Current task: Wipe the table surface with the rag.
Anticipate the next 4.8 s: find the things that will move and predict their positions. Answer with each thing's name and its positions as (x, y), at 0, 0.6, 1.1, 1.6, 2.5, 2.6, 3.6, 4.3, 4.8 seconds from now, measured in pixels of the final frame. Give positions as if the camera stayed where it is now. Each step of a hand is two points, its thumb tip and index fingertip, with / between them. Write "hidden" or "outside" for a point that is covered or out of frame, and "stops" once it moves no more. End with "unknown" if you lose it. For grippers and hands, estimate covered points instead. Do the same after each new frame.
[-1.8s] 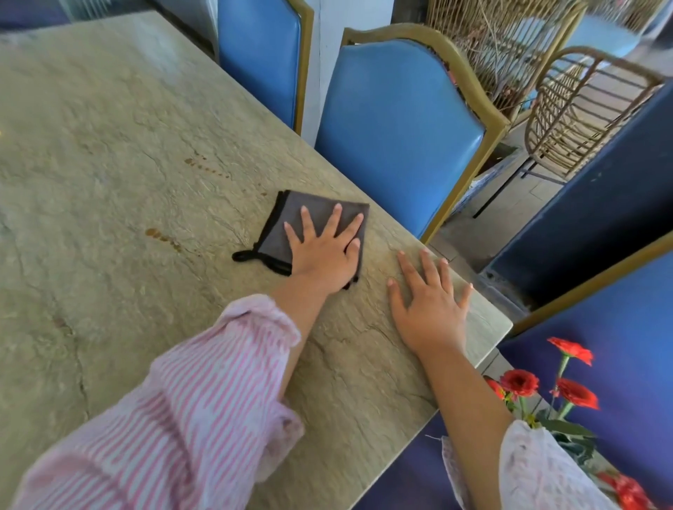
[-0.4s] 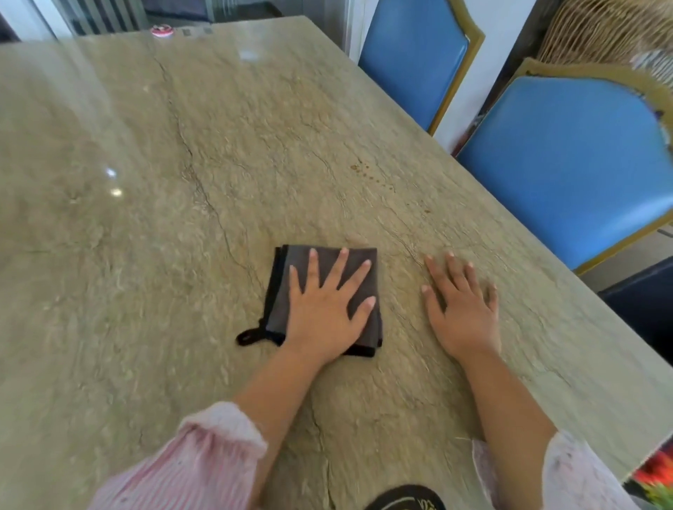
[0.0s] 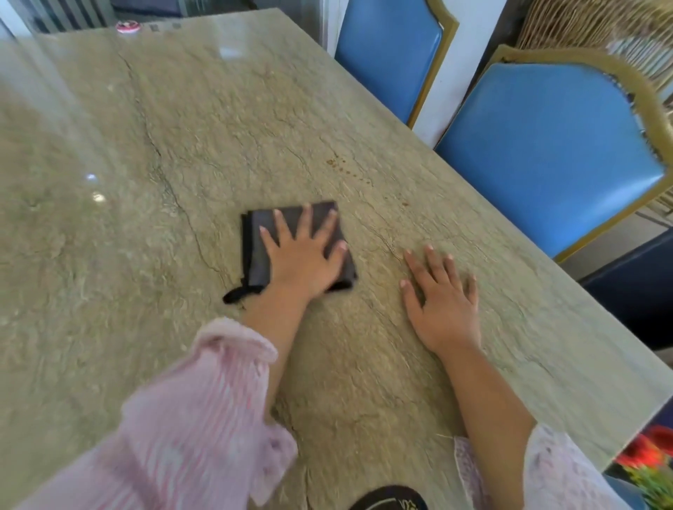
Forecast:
folded gray rag with black trim: (297, 247) (320, 259) (400, 232) (387, 223) (310, 186) (301, 199) (325, 163) (288, 136) (323, 171)
left hand: (345, 241)/(332, 209) (371, 253)/(355, 216) (447, 237)/(447, 205) (433, 224)/(428, 193) (349, 177)/(338, 153) (342, 193)/(330, 165) (364, 159)/(355, 137) (328, 126)/(311, 109) (363, 166)/(353, 143)
right hand: (405, 280)/(409, 248) (423, 260)/(423, 243) (465, 246)/(470, 224) (465, 246)/(470, 223) (388, 212)/(392, 191) (387, 214)/(392, 191) (388, 213)/(392, 189) (426, 198)/(426, 178) (447, 197)/(440, 189)

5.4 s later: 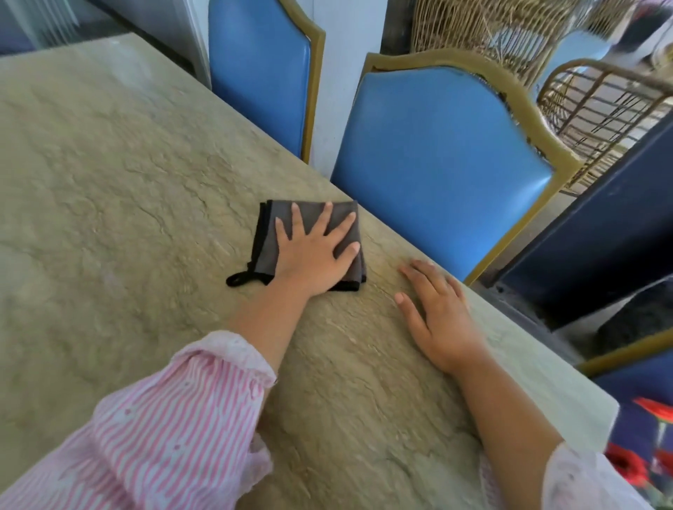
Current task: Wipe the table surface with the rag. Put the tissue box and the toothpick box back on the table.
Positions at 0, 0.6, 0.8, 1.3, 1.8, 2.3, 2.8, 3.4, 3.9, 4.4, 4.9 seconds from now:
folded gray rag with black trim: (309, 245) (390, 299) (446, 349) (515, 417) (535, 442) outside outside outside outside outside outside
left hand: (356, 241)/(351, 207) (454, 303)/(442, 261) (523, 362)/(510, 312) (472, 504)/(413, 418) outside/(416, 447) outside outside outside outside outside outside
right hand: (399, 292)/(398, 263) (540, 402)/(540, 367) (593, 440)/(573, 405) (487, 436)/(473, 377) (504, 472)/(504, 403) outside/(415, 496) outside/(383, 504) outside outside outside outside

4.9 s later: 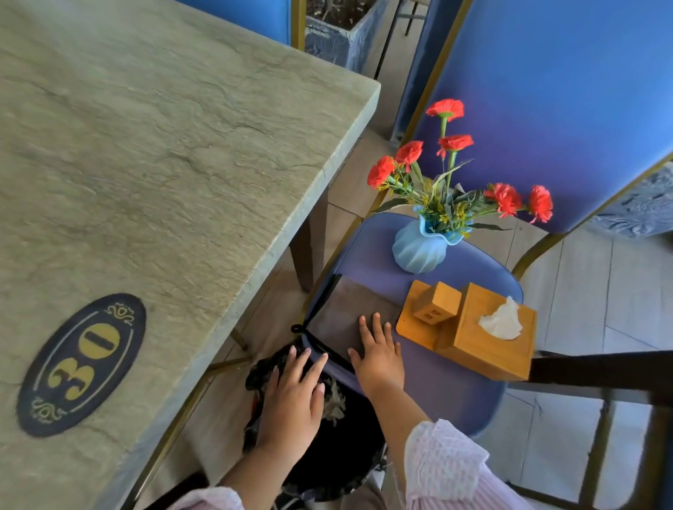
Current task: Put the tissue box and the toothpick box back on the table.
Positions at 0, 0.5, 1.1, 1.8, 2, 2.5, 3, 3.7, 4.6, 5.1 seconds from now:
wooden tissue box with toothpick holder: (473, 328) (473, 328) (470, 322) (511, 321) (509, 318) hidden hidden hidden outside outside
left hand: (322, 383)/(326, 359) (414, 349)/(407, 317) (412, 356)/(409, 324) (418, 331)/(406, 296) (386, 376)/(359, 315) unknown
right hand: (354, 345)/(364, 313) (547, 348)/(562, 348) (519, 329)/(507, 328) (595, 340)/(580, 332) (671, 331)/(590, 301) unknown

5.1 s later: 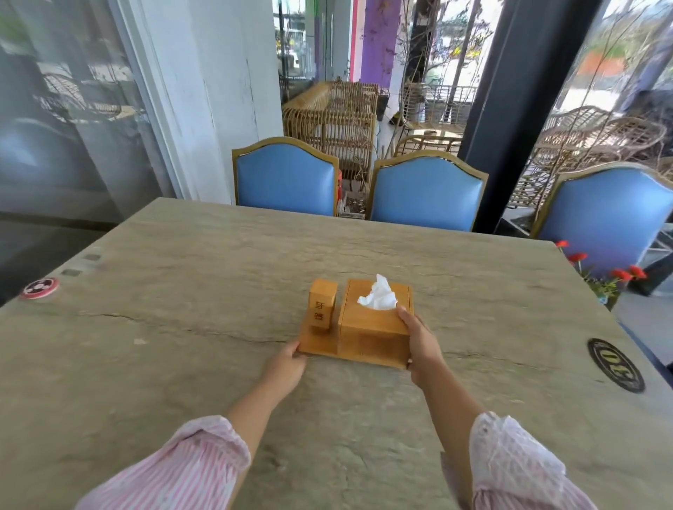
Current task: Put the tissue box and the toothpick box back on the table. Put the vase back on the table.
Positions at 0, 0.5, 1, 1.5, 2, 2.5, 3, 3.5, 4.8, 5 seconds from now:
blue vase with red flowers: (604, 298) (604, 298) (604, 298) (604, 298) (604, 298) (604, 298) (604, 298) (604, 298) (580, 310) (577, 314)
left hand: (303, 353)/(305, 335) (309, 359)/(300, 336) (308, 363)/(299, 336) (309, 361)/(300, 335) (378, 425)/(364, 385) outside outside outside (602, 316)/(570, 309) (588, 309)/(564, 305)
right hand: (397, 306)/(398, 309) (398, 306)/(398, 309) (395, 316)/(406, 301) (387, 343)/(392, 319) (461, 417)/(454, 380) outside outside outside (616, 354)/(610, 344) (623, 351)/(611, 341)

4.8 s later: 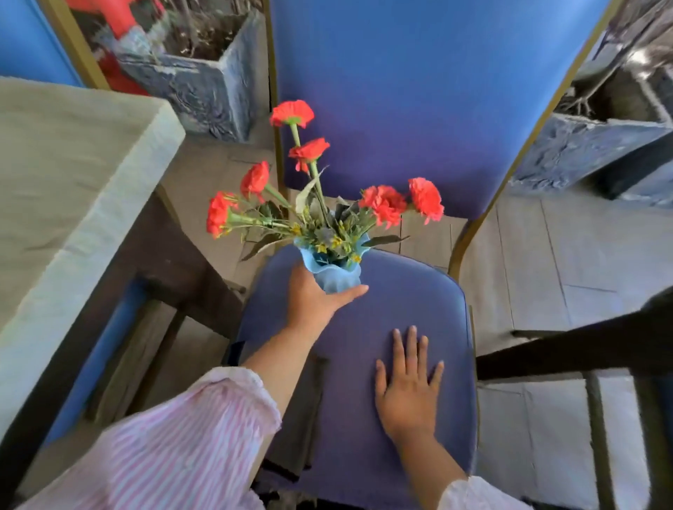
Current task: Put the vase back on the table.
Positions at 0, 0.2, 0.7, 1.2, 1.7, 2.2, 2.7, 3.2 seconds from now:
blue vase with red flowers: (334, 271) (334, 278) (283, 407) hidden hidden hidden hidden hidden
left hand: (367, 290)/(329, 266) (353, 271)/(325, 256) (317, 394)/(262, 304) unknown
right hand: (380, 362)/(398, 332) (382, 363)/(399, 328) (434, 475)/(467, 394) unknown

